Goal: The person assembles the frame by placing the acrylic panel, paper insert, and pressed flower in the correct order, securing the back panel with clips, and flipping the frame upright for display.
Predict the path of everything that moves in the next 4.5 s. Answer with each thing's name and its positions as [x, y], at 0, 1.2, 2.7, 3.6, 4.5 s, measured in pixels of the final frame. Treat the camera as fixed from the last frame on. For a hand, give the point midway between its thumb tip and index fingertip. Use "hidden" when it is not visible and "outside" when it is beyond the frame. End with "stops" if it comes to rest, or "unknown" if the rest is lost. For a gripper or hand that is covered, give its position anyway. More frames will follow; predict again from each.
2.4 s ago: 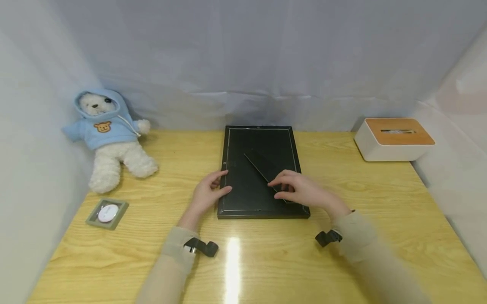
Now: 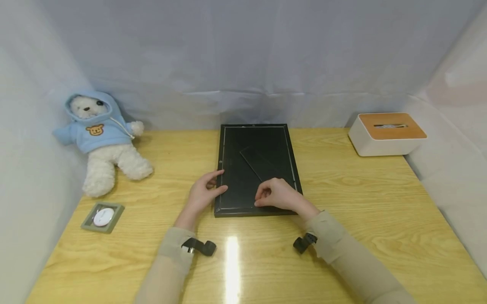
black picture frame with pressed flower: [257, 169] [257, 169] [256, 157] [252, 139] [245, 138]
left hand: [220, 178] [217, 174] [211, 170] [203, 155] [201, 155]
right hand: [249, 200] [285, 163] [289, 158] [292, 147] [280, 158]

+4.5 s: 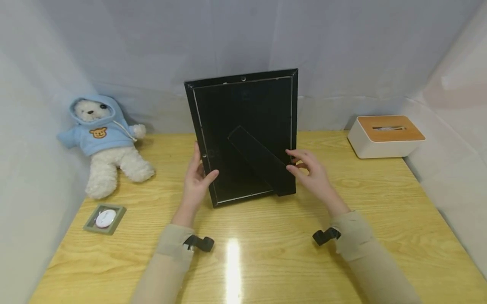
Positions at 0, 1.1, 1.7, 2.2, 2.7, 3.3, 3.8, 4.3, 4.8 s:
black picture frame with pressed flower: [246, 140] [257, 146] [274, 141] [287, 145] [294, 151] [296, 157] [293, 151] [295, 145] [283, 151]
left hand: [203, 157] [204, 167] [223, 171] [232, 175] [251, 184] [277, 195] [283, 189] [301, 191] [235, 138]
right hand: [281, 159] [278, 188] [297, 171] [303, 126] [314, 125] [328, 128] [328, 143] [341, 131] [337, 117]

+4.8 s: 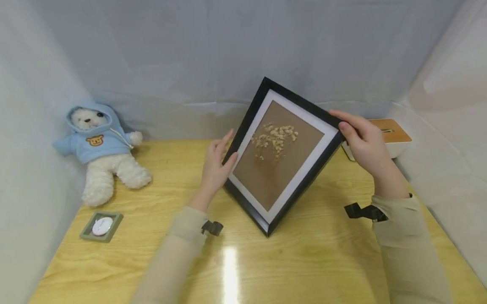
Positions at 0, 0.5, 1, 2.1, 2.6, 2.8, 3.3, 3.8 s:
black picture frame with pressed flower: [276, 154] [266, 161] [262, 164] [265, 144] stops
left hand: [231, 143] [219, 140] [212, 144] [215, 142] [214, 143] [214, 144] [213, 148] [212, 151]
right hand: [326, 120] [312, 113] [314, 116] [305, 133] [304, 136] [304, 137] [303, 140] [300, 143]

